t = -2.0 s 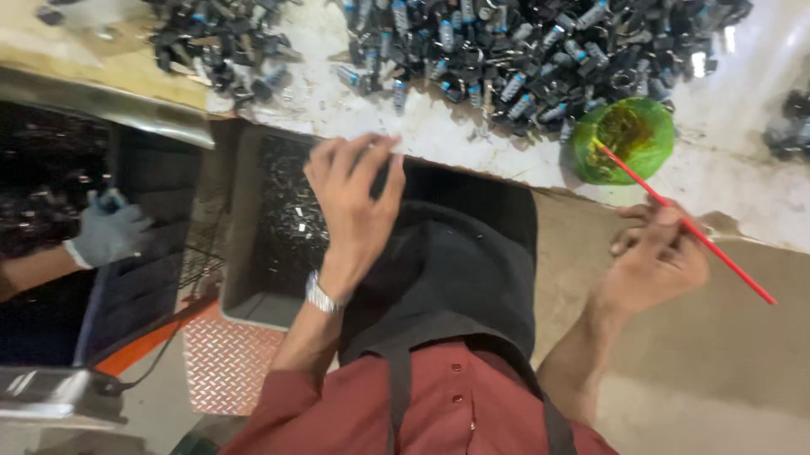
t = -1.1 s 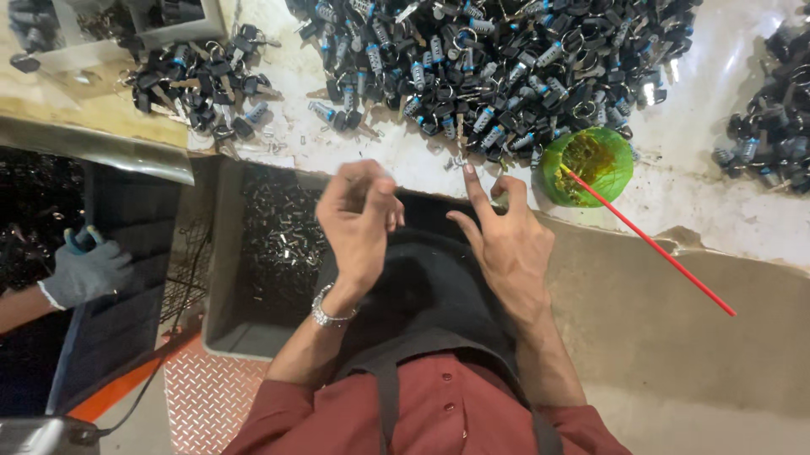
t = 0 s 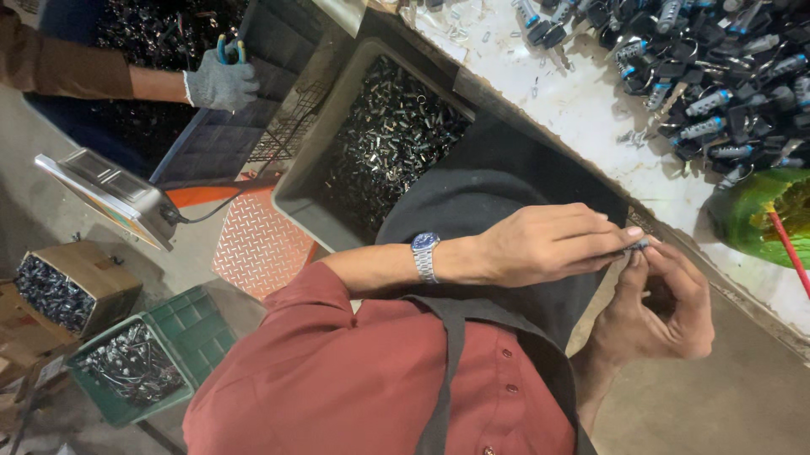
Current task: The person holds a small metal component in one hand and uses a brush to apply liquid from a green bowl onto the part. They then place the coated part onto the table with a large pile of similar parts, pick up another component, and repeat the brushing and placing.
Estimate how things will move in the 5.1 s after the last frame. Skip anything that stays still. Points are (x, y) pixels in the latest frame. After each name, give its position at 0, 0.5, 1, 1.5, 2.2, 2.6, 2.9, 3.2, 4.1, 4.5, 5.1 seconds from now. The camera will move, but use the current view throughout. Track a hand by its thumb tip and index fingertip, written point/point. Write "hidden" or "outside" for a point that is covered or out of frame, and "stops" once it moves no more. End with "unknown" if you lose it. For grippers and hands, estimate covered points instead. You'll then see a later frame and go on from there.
red-handled paintbrush: (791, 253) (791, 253) (741, 319) (805, 346) outside outside outside outside outside outside (703, 304)
grey-blue lock cylinder with keys: (640, 243) (635, 229) (622, 207) (615, 204) hidden hidden hidden hidden hidden hidden hidden
grey-blue lock cylinder with keys: (530, 15) (530, 15) (530, 15) (530, 15) (537, 45) (542, 65) (583, 105) (591, 123) (640, 204) (639, 197) (626, 206)
left hand: (610, 262)/(635, 236) (609, 251)/(643, 216) (610, 223)/(627, 187) (593, 214)/(608, 179) (540, 57)/(556, 25) (537, 89)/(539, 60) (580, 116)/(584, 93) (588, 141)/(607, 116) (607, 224)/(647, 200) (622, 218)/(644, 187) (609, 219)/(631, 189)
right hand: (639, 252)/(650, 257) (778, 317)/(793, 310) (777, 374)/(766, 348) outside (628, 228)/(648, 211) (620, 179)/(649, 159) (659, 155)/(662, 154) (645, 163)/(653, 145) (642, 212)/(660, 206) (800, 307)/(778, 298) (739, 345)/(718, 323)

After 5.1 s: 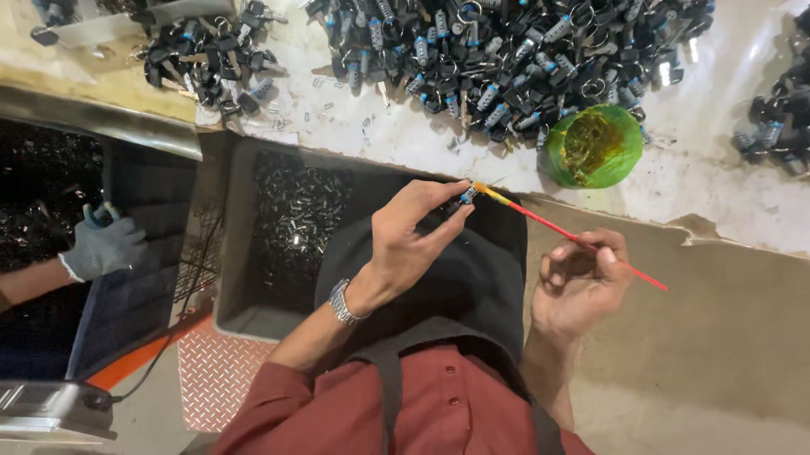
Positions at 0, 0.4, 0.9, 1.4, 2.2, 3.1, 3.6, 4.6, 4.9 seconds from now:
red-handled paintbrush: (570, 236) (605, 246) (643, 218) (650, 220) (650, 220) (653, 231) (592, 228) (658, 204) (658, 204)
grey-blue lock cylinder with keys: (467, 195) (470, 192) (339, 202) hidden hidden hidden hidden hidden hidden
grey-blue lock cylinder with keys: (356, 77) (356, 77) (356, 77) (346, 78) (481, 205) (480, 192) (479, 183) hidden hidden
left hand: (465, 209)/(461, 181) (467, 209)/(462, 183) (355, 181)/(344, 160) (351, 89)/(338, 76) (477, 221)/(475, 189) (467, 210)/(474, 177) (476, 201)/(473, 172) (410, 94)/(403, 70) (383, 110)/(371, 88)
right hand: (615, 252)/(594, 244) (638, 267)/(621, 253) (660, 226)/(643, 220) (475, 208)/(494, 180) (493, 209)/(500, 200) (663, 232)/(648, 211) (630, 247)/(610, 235) (522, 209)/(522, 203) (447, 189)/(457, 146)

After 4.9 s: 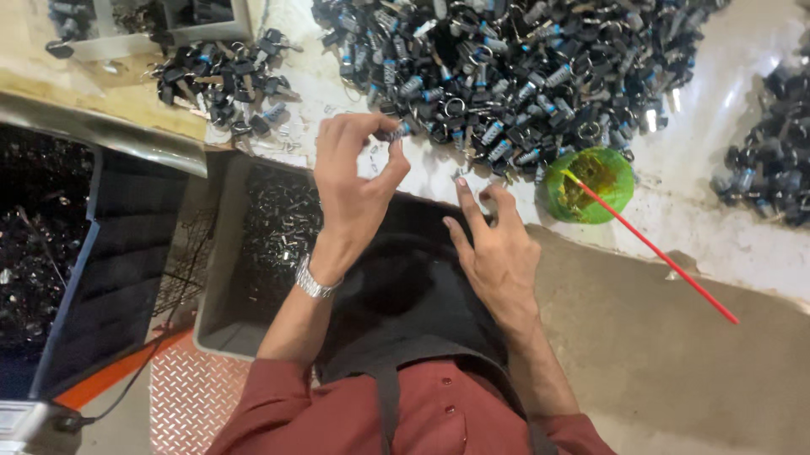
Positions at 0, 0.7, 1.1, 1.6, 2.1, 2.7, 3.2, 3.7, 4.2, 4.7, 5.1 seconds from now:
red-handled paintbrush: (649, 245) (649, 245) (649, 245) (649, 245) (649, 245) (649, 245) (649, 245) (649, 245) (645, 266) (607, 275) (665, 271)
grey-blue lock cylinder with keys: (400, 130) (379, 169) (418, 182) (434, 192) (446, 204) (470, 226) (477, 231) (482, 244) (484, 224) (491, 222) (411, 210)
left hand: (396, 145)/(387, 125) (377, 176)/(393, 150) (422, 197)/(417, 161) (433, 207)/(431, 175) (447, 221)/(444, 190) (466, 239)/(468, 215) (470, 245)/(473, 223) (477, 256)/(480, 227) (479, 239)/(480, 212) (484, 237)/(483, 212) (416, 223)/(409, 203)
right hand: (451, 221)/(463, 182) (467, 201)/(468, 178) (469, 198)/(477, 186) (457, 209)/(463, 186) (480, 200)/(482, 187) (483, 229)/(489, 219) (488, 237)/(495, 229) (529, 239)/(537, 238) (681, 289)/(658, 272) (632, 298)/(619, 283) (675, 286)/(665, 269)

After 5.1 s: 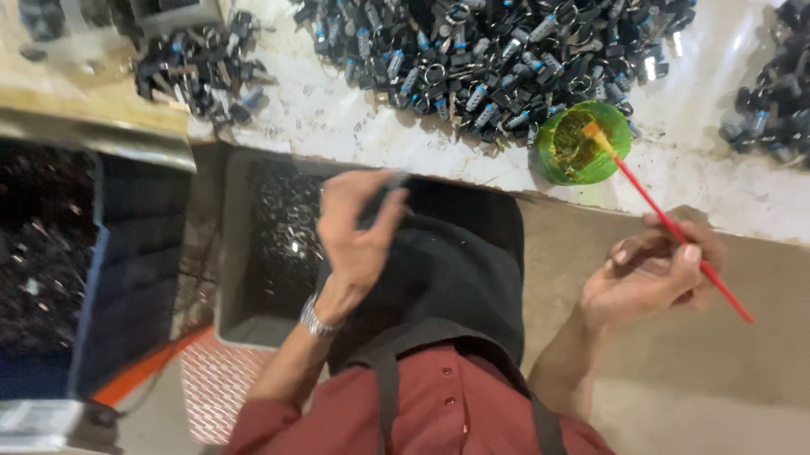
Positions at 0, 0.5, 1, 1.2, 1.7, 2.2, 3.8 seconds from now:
red-handled paintbrush: (668, 222) (650, 198) (650, 198) (650, 198) (650, 198) (650, 198) (584, 230)
grey-blue lock cylinder with keys: hidden (484, 95) (477, 83) (425, 126) (413, 179) (471, 201) (477, 187)
left hand: (401, 194)/(391, 173) (482, 120)/(486, 88) (467, 111)/(468, 83) (419, 134)/(406, 116) (403, 173)/(429, 169) (465, 219)/(460, 190) (476, 205)/(469, 175)
right hand: (680, 239)/(669, 221) (505, 208)/(514, 190) (498, 195)/(502, 184) (486, 184)/(491, 173) (473, 168)/(474, 159) (487, 204)/(495, 197) (621, 250)/(604, 232)

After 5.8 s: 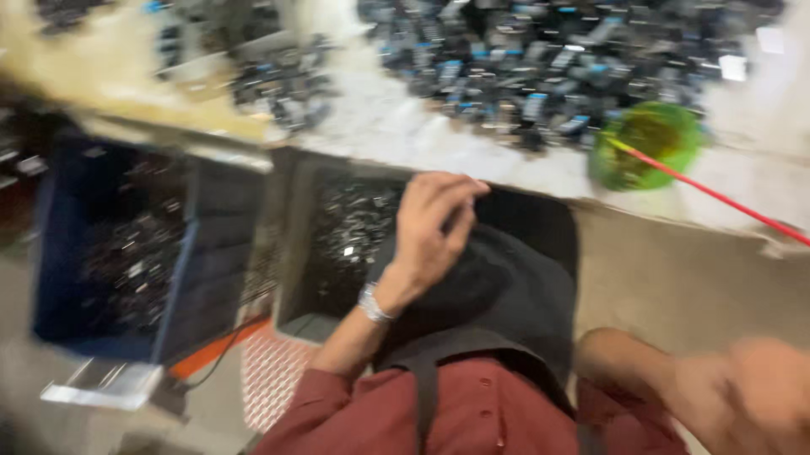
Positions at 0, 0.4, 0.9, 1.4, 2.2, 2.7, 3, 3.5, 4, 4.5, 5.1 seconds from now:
grey-blue lock cylinder with keys: hidden hidden (481, 119) (452, 160) (441, 173) (447, 178) (459, 188) (497, 220) (512, 223) (464, 184) (499, 205)
left hand: (469, 201)/(478, 187) (548, 104)/(538, 84) (480, 138)/(483, 106) (447, 167)/(452, 145) (437, 189)/(435, 161) (447, 194)/(440, 164) (457, 205)/(450, 175) (491, 237)/(486, 209) (502, 239)/(501, 211) (459, 199)/(456, 174) (493, 222)/(488, 192)
right hand: (788, 404)/(756, 393) (536, 249)/(539, 245) (508, 204)/(532, 158) (534, 217)/(534, 197) (521, 205)/(527, 182) (479, 197)/(494, 152) (497, 196)/(502, 187) (514, 220)/(520, 212) (554, 229)/(571, 228) (511, 203)/(536, 160) (545, 230)/(548, 216)

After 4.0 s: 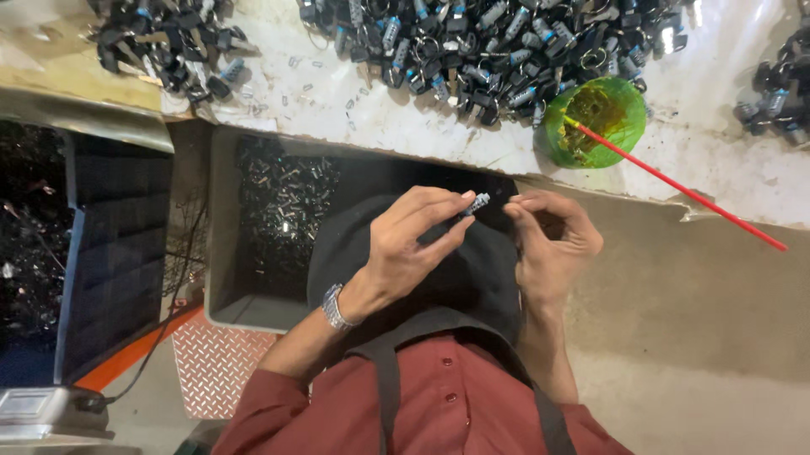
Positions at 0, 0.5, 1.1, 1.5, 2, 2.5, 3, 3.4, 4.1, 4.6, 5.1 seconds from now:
red-handled paintbrush: (675, 183) (675, 183) (675, 183) (675, 183) (675, 183) (684, 196) (587, 216) (674, 199) (666, 188) stops
grey-blue lock cylinder with keys: (476, 203) (424, 163) (461, 184) (480, 204) (488, 211) (474, 178) (479, 178) (381, 156) hidden hidden hidden
grey-blue lock cylinder with keys: hidden hidden hidden hidden hidden hidden hidden hidden (398, 79) (468, 180) (490, 192)
left hand: (465, 219)/(466, 193) (420, 179)/(416, 152) (455, 201)/(451, 171) (471, 222)/(471, 197) (475, 225)/(476, 200) (469, 194)/(468, 167) (479, 194)/(475, 162) (390, 175)/(379, 150) (404, 98)/(397, 61) (461, 200)/(457, 166) (479, 213)/(479, 190)
right hand: (512, 204)/(528, 202) (470, 180)/(496, 136) (503, 205)/(506, 192) (492, 207)/(501, 201) (549, 201)/(554, 191) (714, 214)/(687, 196) (623, 237)/(610, 223) (675, 202)/(663, 190) (434, 176)/(449, 126) (492, 190)/(493, 178) (496, 203)/(509, 197)

